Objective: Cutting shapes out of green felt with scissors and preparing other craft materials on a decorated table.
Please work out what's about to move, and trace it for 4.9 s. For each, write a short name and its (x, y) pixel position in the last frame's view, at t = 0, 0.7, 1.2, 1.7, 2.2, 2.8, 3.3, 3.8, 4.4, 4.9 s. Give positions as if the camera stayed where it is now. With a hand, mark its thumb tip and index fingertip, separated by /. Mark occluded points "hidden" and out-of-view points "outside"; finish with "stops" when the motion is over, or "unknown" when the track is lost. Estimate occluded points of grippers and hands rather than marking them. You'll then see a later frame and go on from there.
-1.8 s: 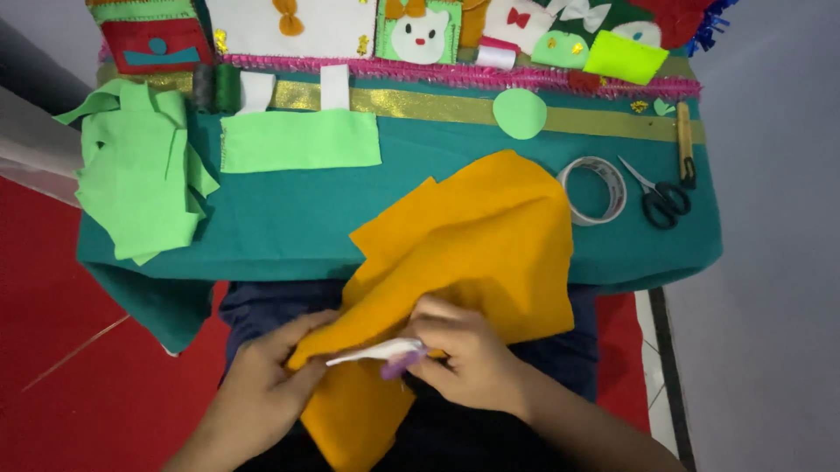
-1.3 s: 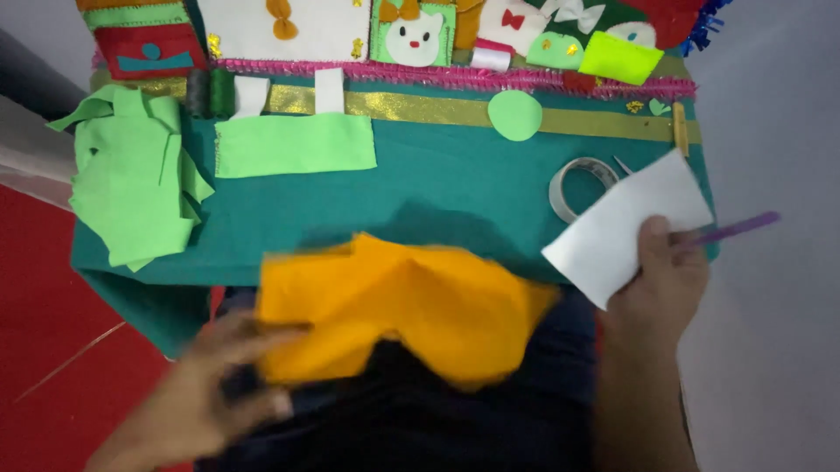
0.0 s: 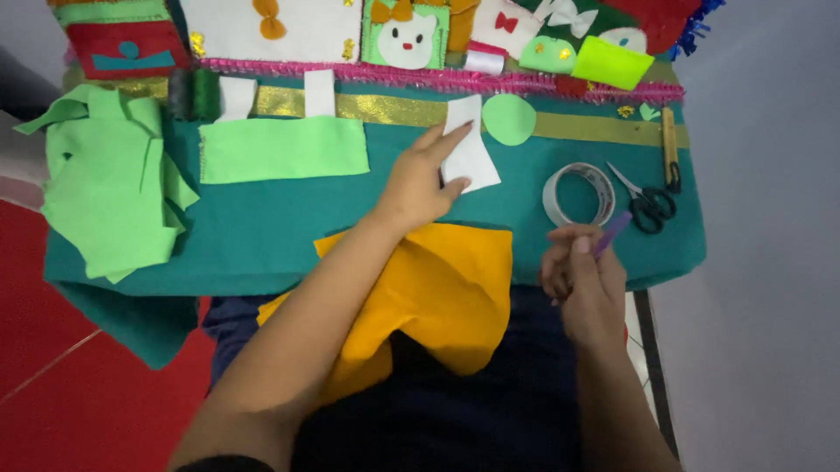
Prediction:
orange felt sheet: (413, 299) (413, 299) (413, 299) (413, 299) (413, 299) (413, 299) (375, 312) (387, 280) (414, 348) (356, 350)
white felt rectangle: (467, 147) (457, 130) (455, 178) (451, 180) (459, 179) (222, 170) (230, 179) stops
white tape roll: (579, 198) (579, 198) (499, 166) (464, 173) (575, 176) stops
purple pen: (604, 244) (581, 220) (504, 213) (483, 210) (583, 203) (596, 214) (511, 252) (524, 202) (583, 221) (650, 242)
left hand: (464, 182)/(470, 127) (449, 169)/(439, 116) (426, 198)/(413, 145) (447, 227)/(424, 130) (452, 215)/(443, 162) (195, 197)/(191, 148) (304, 222)/(303, 197) (372, 210)/(372, 183) (289, 402)/(281, 384) (238, 289)/(215, 323)
right hand: (586, 237)/(551, 237) (556, 215)/(588, 203) (500, 214)/(500, 203) (480, 211)/(476, 196) (566, 211)/(579, 204) (576, 214)/(600, 190) (493, 262)/(505, 258) (504, 216)/(513, 217) (582, 278)/(576, 276) (606, 276)/(593, 286)

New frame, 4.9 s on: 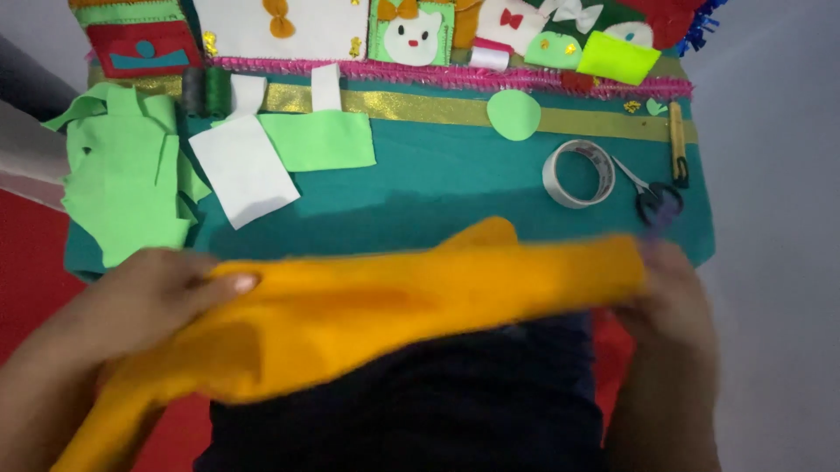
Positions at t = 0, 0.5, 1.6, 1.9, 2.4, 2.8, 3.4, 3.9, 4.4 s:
orange felt sheet: (367, 312) (401, 261) (400, 239) (390, 253) (418, 266) stops
white tape roll: (579, 173) (579, 173) (580, 170) (555, 161) (492, 184) (495, 188) (495, 178) stops
purple pen: (659, 226) (569, 231) (586, 200) (570, 203) (498, 211) (573, 203) (592, 180) (547, 164) (520, 163)
left hand: (251, 272)/(229, 305) (405, 221)/(388, 180) (507, 222)/(512, 181) (478, 283)/(500, 219) (478, 282)/(482, 240) (491, 246)/(493, 143) (500, 222)/(486, 116) stops
right hand: (614, 260)/(601, 271) (535, 249)/(549, 246) (574, 205)/(581, 187) (546, 205)/(555, 194) (505, 224)/(499, 207) (552, 203)/(554, 193) (569, 164)/(550, 172) (521, 152)/(516, 162) (495, 152)/(494, 160)

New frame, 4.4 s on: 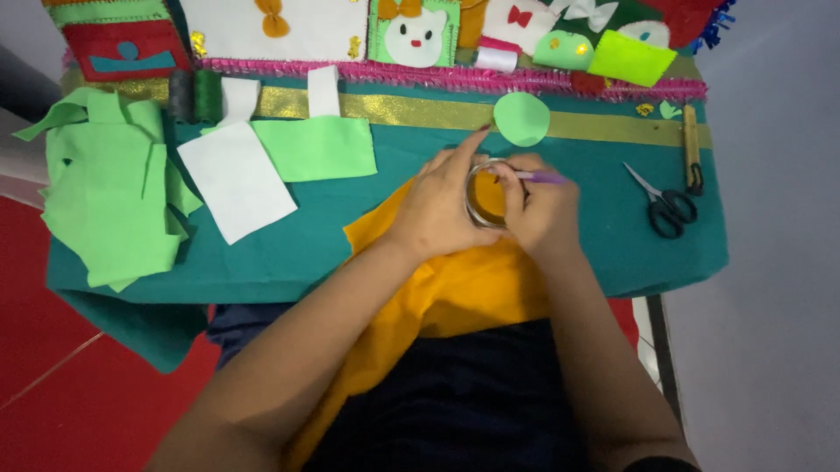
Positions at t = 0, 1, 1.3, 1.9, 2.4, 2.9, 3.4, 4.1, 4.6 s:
purple pen: (528, 176) (526, 169) (513, 149) (524, 167) (544, 183) (525, 200) (529, 174) (478, 149) (678, 111)
left hand: (506, 236)/(487, 129) (506, 238)/(484, 129) (508, 238)/(485, 130) (509, 235)/(487, 131) (510, 234)/(484, 128) (506, 235)/(485, 126) (508, 235)/(485, 128) (508, 239)/(478, 135) (512, 216)/(479, 115)
right hand: (502, 163)/(500, 172) (500, 193)/(505, 205) (500, 176)/(524, 184) (494, 185)/(484, 182) (516, 188)/(508, 175) (496, 196)/(486, 190) (505, 199)/(499, 202) (485, 173)/(504, 171) (642, 144)/(613, 150)

